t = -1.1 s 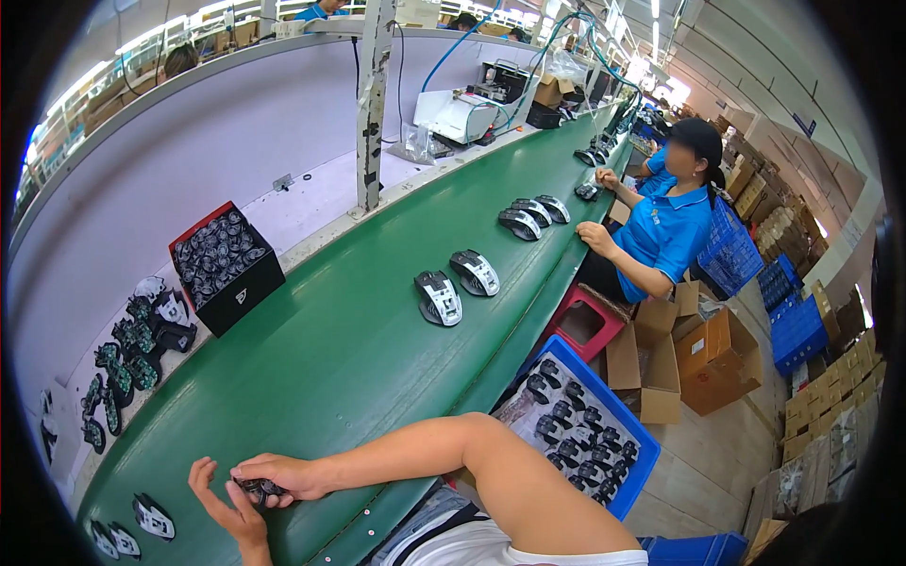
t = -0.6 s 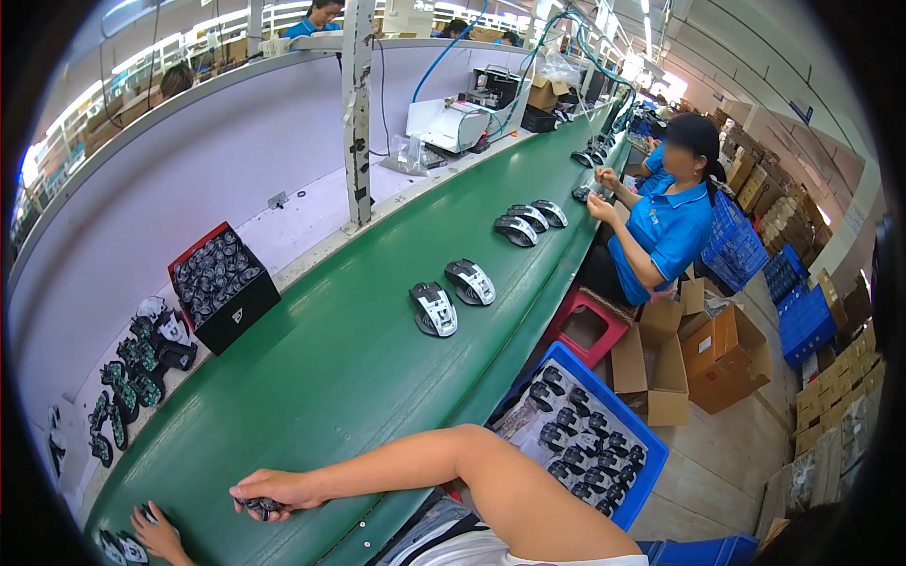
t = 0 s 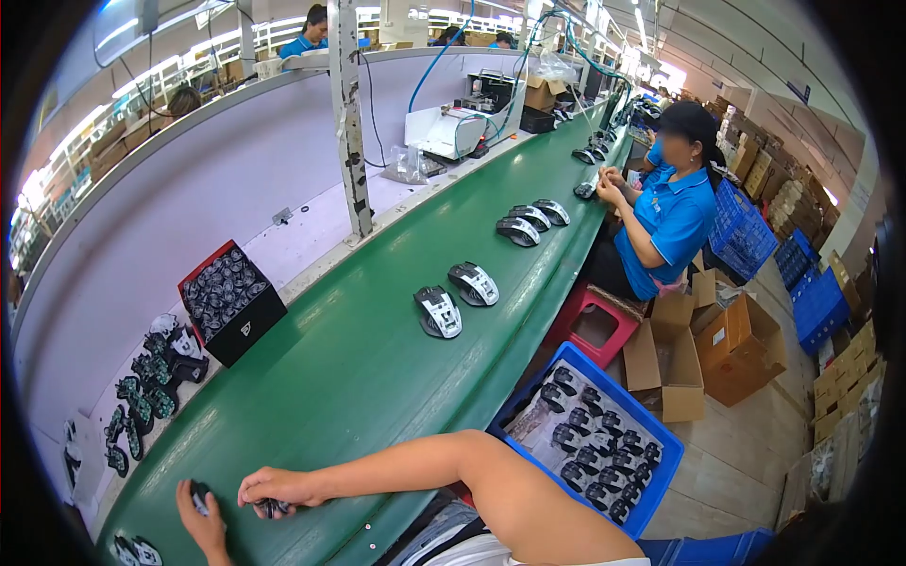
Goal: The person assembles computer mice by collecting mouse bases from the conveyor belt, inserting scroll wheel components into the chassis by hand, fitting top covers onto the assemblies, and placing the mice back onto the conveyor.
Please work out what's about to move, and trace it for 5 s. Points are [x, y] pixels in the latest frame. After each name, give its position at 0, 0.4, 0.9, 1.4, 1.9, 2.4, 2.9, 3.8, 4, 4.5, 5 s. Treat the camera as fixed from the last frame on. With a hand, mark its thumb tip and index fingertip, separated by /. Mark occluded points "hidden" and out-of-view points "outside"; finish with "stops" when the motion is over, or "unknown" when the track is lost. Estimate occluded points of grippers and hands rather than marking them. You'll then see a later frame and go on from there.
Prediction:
black and white mouse shell: [201, 498] [275, 469] [280, 458] [280, 458] [280, 458] [280, 458] [280, 458] [280, 458] [280, 458] [280, 458] [311, 456]
handful of black scroll wheels: [275, 505] [291, 439] [293, 499] [295, 510] [295, 509] [293, 505] [293, 492] [264, 480] [272, 484] [289, 479] [254, 467]
single scroll wheel: hidden hidden hidden hidden hidden hidden hidden [292, 409] [279, 446] [259, 454] [241, 462]
left hand: [206, 501]/[186, 484] [285, 475]/[257, 447] [262, 493]/[270, 471] [265, 486]/[283, 470] [270, 488]/[288, 476] [254, 478]/[276, 477] [261, 473]/[277, 459] [253, 463]/[262, 457] [259, 464]/[270, 455] [279, 459]/[293, 452] [247, 452]/[248, 442]
right hand: [244, 493]/[246, 504] [263, 429]/[264, 435] [283, 509]/[262, 491] [294, 525]/[273, 511] [296, 527]/[274, 515] [296, 520]/[274, 501] [294, 496]/[273, 484] [306, 412]/[294, 397] [298, 444]/[285, 425] [309, 469]/[284, 454] [336, 462]/[292, 429]

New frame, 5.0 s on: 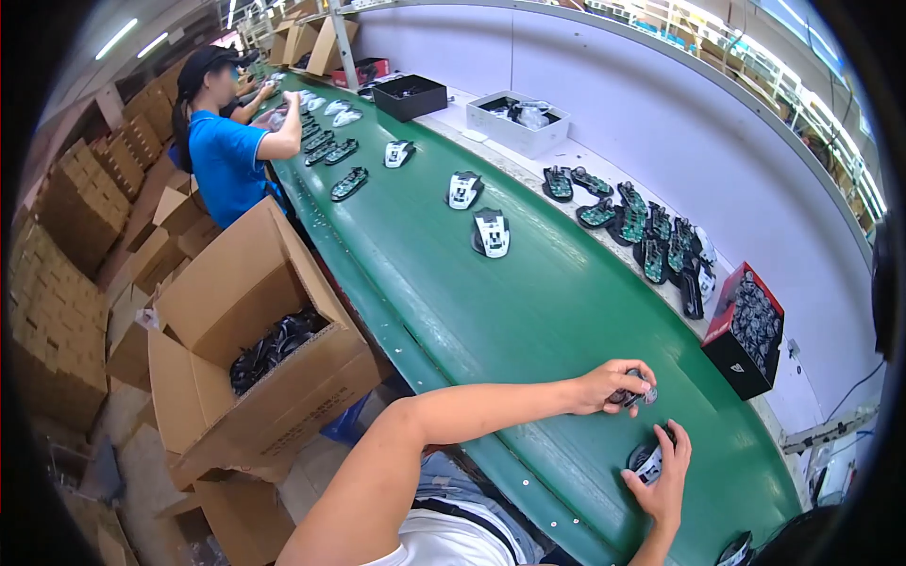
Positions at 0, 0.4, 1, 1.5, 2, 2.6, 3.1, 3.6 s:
black and white mouse shell: [647, 461] [662, 395] [642, 356] stops
handful of black scroll wheels: [627, 392] [621, 386] [601, 369] [600, 418] [588, 442] [607, 450] [672, 418] [648, 408]
single scroll wheel: [650, 395] [643, 389] hidden hidden [672, 407] [672, 407] [667, 404] hidden
left hand: [647, 390]/[651, 386] [641, 379]/[645, 377] [613, 378]/[616, 369] [608, 423]/[626, 414] [603, 447]/[617, 440] [616, 457]/[644, 434] [616, 428]/[647, 401] [607, 426]/[635, 412]
right hand: [628, 475]/[662, 432] [645, 400]/[676, 369] [611, 405]/[634, 378] [628, 410]/[596, 419] [595, 431]/[582, 426] [615, 430]/[611, 420] [667, 414]/[680, 402] [640, 406]/[653, 391]

